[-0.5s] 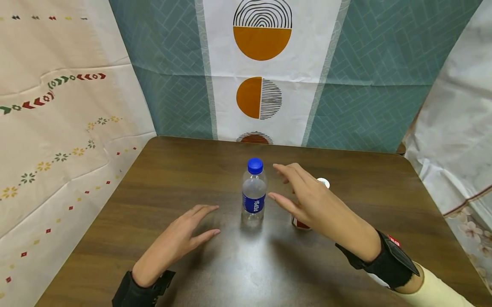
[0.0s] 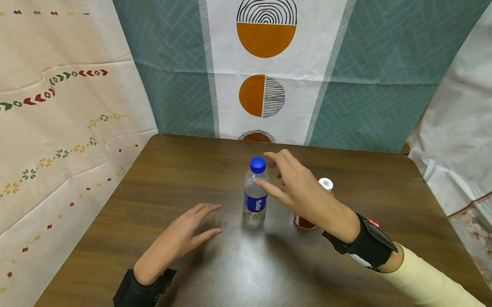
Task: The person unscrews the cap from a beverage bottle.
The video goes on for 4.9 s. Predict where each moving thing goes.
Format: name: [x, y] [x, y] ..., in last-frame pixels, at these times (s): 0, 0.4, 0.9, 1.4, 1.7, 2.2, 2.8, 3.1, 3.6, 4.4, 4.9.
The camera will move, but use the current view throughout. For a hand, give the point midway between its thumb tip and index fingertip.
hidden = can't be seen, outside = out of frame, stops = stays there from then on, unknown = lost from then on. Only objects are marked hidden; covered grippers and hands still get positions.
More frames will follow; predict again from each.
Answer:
clear plastic bottle with blue label: [256, 194] [256, 194] [256, 195] [255, 202] [253, 208] [250, 216] [243, 221] [241, 222] [242, 221] [240, 215] [239, 216]
blue bottle cap: [258, 164] [258, 164] [260, 167] [261, 174] [262, 181] [260, 190] [260, 195] [261, 197] [263, 194] [269, 185] [274, 187]
right hand: [258, 171] [251, 170] [253, 173] [255, 181] [256, 187] [253, 198] [253, 204] [254, 206] [257, 202] [266, 191] [268, 189]

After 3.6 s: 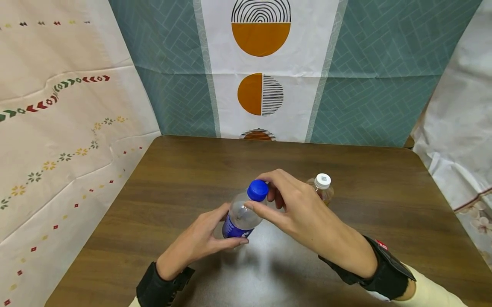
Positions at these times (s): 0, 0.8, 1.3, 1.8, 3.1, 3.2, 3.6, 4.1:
clear plastic bottle with blue label: [241, 218] [240, 213] [240, 214] [240, 217] [246, 237] [246, 236] [246, 233] [246, 229]
blue bottle cap: [258, 190] [265, 182] [271, 184] [265, 187] [267, 205] stops
left hand: [242, 226] [238, 222] [238, 222] [240, 226] [245, 246] [245, 245] [246, 243] [244, 239]
right hand: [250, 198] [260, 187] [263, 185] [257, 193] [259, 211] [257, 210] [258, 198] [267, 196]

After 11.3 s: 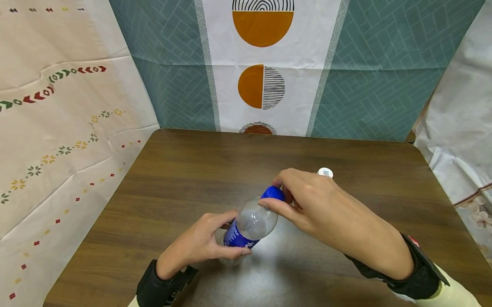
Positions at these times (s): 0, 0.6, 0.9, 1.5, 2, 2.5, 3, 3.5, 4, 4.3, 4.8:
blue bottle cap: [274, 195] [273, 195] [274, 195] [276, 198] [279, 198] [279, 199] [280, 201] [280, 203] [278, 203] [274, 201] [275, 198]
right hand: [267, 204] [267, 203] [267, 204] [268, 205] [271, 203] [271, 204] [274, 206] [276, 211] [275, 210] [272, 204] [272, 195]

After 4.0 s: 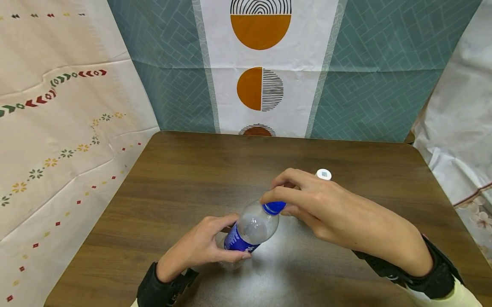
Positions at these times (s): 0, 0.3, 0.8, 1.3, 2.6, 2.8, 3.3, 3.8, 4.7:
right hand: [271, 212] [268, 206] [268, 198] [276, 189] [269, 207] [270, 208] [269, 209] stops

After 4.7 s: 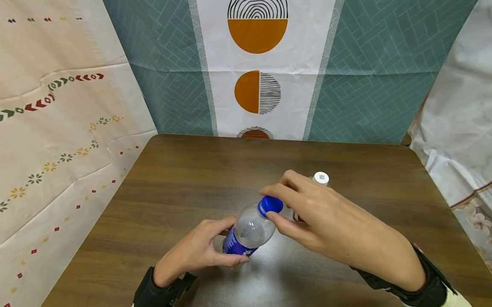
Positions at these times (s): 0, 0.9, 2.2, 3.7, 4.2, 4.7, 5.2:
clear plastic bottle with blue label: [246, 235] [247, 233] [243, 234] [240, 228] stops
blue bottle cap: [271, 205] [287, 197] [367, 183] [369, 202] [365, 211] stops
left hand: [243, 247] [244, 245] [243, 243] [240, 234] stops
right hand: [263, 209] [279, 201] [360, 187] [364, 203] [359, 211] stops

